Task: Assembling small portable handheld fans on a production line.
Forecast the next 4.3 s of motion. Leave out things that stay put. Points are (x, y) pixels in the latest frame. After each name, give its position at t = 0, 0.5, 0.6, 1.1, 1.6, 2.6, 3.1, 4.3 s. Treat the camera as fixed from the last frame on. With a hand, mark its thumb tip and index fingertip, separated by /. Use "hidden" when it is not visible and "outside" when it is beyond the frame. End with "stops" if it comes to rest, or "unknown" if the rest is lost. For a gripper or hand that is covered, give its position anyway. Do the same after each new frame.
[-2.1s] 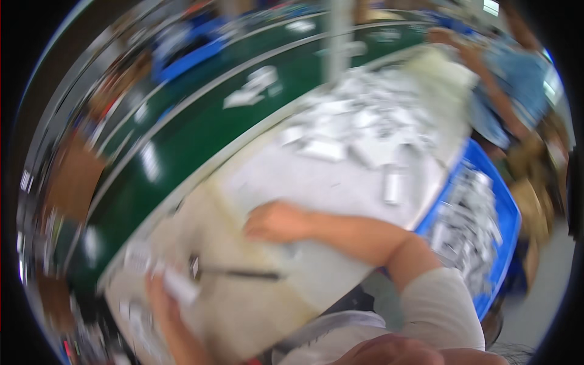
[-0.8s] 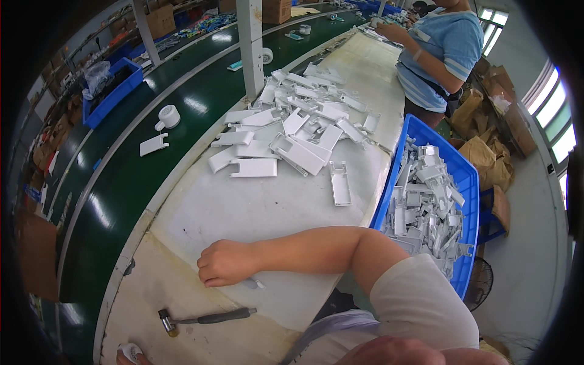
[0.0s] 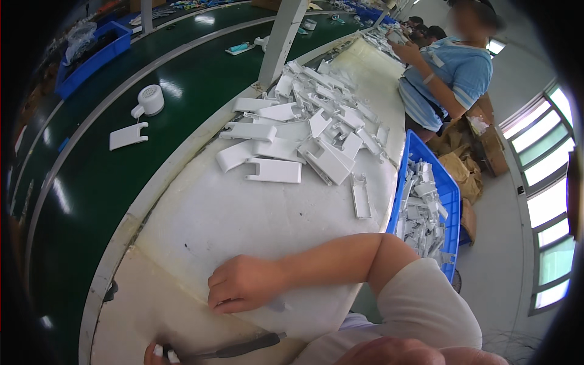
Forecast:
white handheld fan: (140, 114) (140, 114) (140, 114) (140, 114) (119, 127) outside (237, 360) (272, 362)
left hand: (180, 357)/(164, 351) (184, 354)/(162, 339) (185, 354)/(163, 337) (176, 347)/(164, 343) (174, 346)/(162, 341) outside/(196, 355) (223, 358)/(223, 346) (266, 357)/(244, 344)
right hand: (222, 312)/(222, 306) (223, 310)/(225, 305) (223, 310)/(225, 304) (218, 277)/(211, 274) (133, 151)/(122, 127) (239, 338)/(189, 347) (237, 310)/(215, 335) (291, 357)/(253, 363)

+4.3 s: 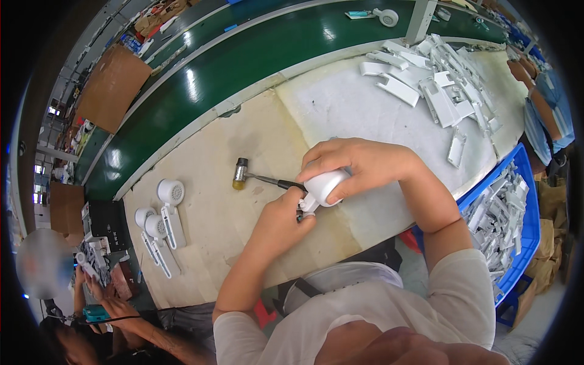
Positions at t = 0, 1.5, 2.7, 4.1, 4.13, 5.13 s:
white handheld fan: (317, 194) (225, 168) (195, 195) (167, 230) stops
white handheld fan: (376, 16) (376, 16) (376, 16) (263, 188) (263, 199) (284, 181)
left hand: (309, 218)/(301, 197) (231, 172)/(230, 153) (201, 205)/(187, 197) (224, 158)/(239, 150) (229, 153)/(249, 148) (290, 191)/(279, 162)
right hand: (333, 205)/(302, 182) (255, 179)/(228, 157) (288, 175)/(283, 167) (299, 124)/(286, 125) (296, 138)/(288, 143) (325, 132)/(312, 134)

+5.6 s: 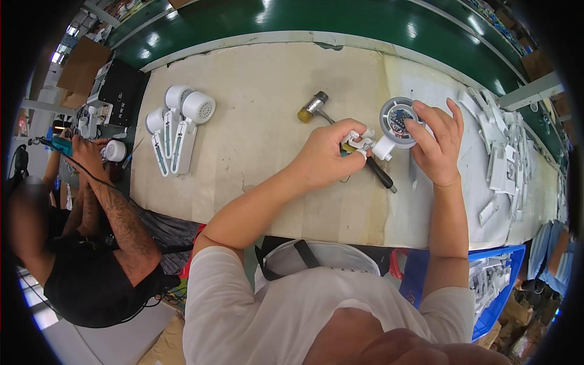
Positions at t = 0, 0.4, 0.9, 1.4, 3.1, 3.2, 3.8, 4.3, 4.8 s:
white handheld fan: (380, 143) (378, 144) (374, 149) (379, 154) (324, 105) (323, 107) (332, 111) (331, 114) (323, 101)
left hand: (361, 155)/(365, 139) (358, 156)/(357, 140) (354, 157)/(351, 141) (353, 171)/(353, 149) (325, 118)/(331, 86) (325, 119)/(331, 87) (335, 124)/(335, 89) (333, 128)/(334, 92) (329, 116)/(334, 93)
right hand: (413, 128)/(407, 122) (416, 130)/(406, 118) (414, 134)/(403, 118) (396, 167)/(388, 131) (363, 161)/(361, 132) (363, 160)/(360, 133) (372, 160)/(371, 135) (371, 163)/(367, 137) (365, 169)/(364, 123)

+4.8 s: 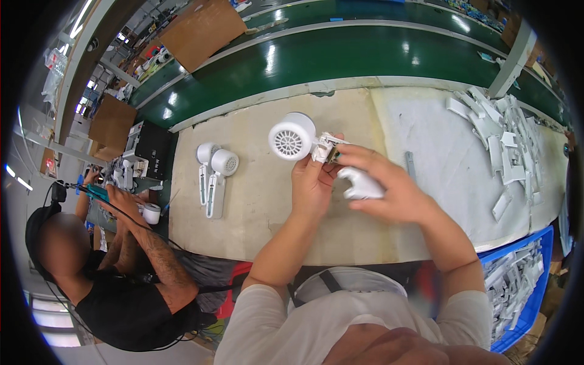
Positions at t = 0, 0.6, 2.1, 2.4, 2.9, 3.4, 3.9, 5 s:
white handheld fan: (315, 145) (324, 153) (220, 171) (202, 172) stops
small mallet with black handle: (343, 171) (343, 171) (343, 171) (339, 167) (412, 115) (420, 124) stops
white plastic handle cover: (361, 185) (354, 164) hidden hidden hidden hidden hidden hidden
left hand: (325, 156)/(327, 136) (330, 158)/(325, 136) (221, 185)/(210, 174) (236, 166)/(225, 146) (374, 164)/(385, 147) (423, 231)/(438, 226) (430, 223)/(441, 224) (434, 213)/(434, 211)
right hand: (360, 194)/(351, 155) (365, 178)/(355, 142) (358, 163)/(357, 153) (356, 190)/(353, 168) (420, 138)/(415, 115) (358, 159)/(348, 157) (356, 170)/(351, 169) (370, 153)/(363, 152)

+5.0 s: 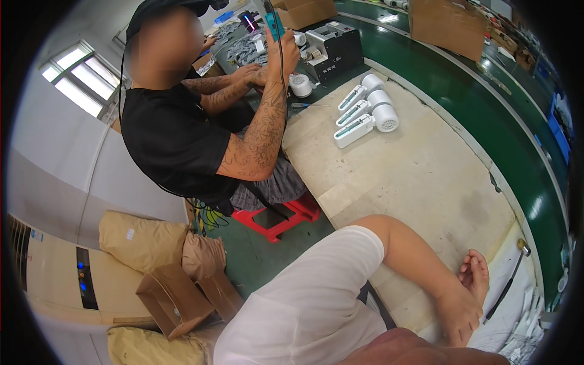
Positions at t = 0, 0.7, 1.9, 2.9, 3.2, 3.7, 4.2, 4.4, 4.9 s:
white handheld fan: hidden hidden hidden hidden hidden (560, 243) (549, 231) (500, 278) (482, 270)
left hand: (452, 338)/(453, 337) (454, 335)/(453, 331) (451, 335)/(454, 330) (446, 325)/(453, 329) (460, 305)/(469, 309) (471, 293)/(484, 291) (492, 268)/(491, 276) (493, 231)/(487, 283) (475, 250)/(474, 253)
right hand: (473, 257)/(470, 250) (476, 255)/(472, 250) (478, 255)/(474, 250) (480, 259)/(473, 252) (537, 257)/(543, 249) unknown

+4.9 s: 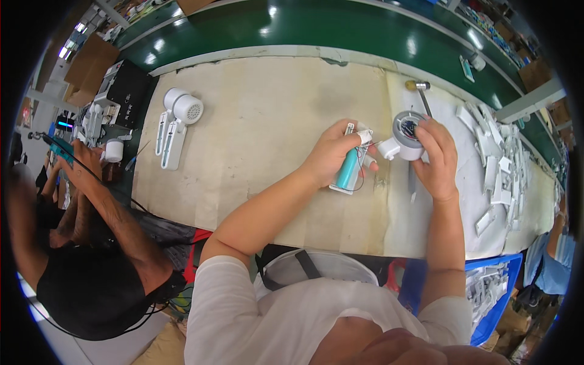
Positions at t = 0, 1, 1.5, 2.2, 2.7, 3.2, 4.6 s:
white handheld fan: (381, 151) (410, 165) (422, 186) (382, 148) (319, 95) (309, 88) (310, 86)
white plastic handle cover: hidden hidden hidden (488, 161) (388, 139) (343, 143) (369, 130)
left hand: (365, 132)/(369, 134) (359, 180)/(356, 161) (364, 183)/(362, 181) (355, 147)/(361, 142) (316, 99)/(325, 86) (290, 92)/(291, 74) (300, 92)/(305, 77)
right hand: (414, 144)/(414, 126) (396, 184)/(387, 154) (390, 180)/(383, 152) (495, 156)/(491, 143) (411, 167)/(404, 146) (343, 145)/(348, 124) (376, 141)/(374, 114)

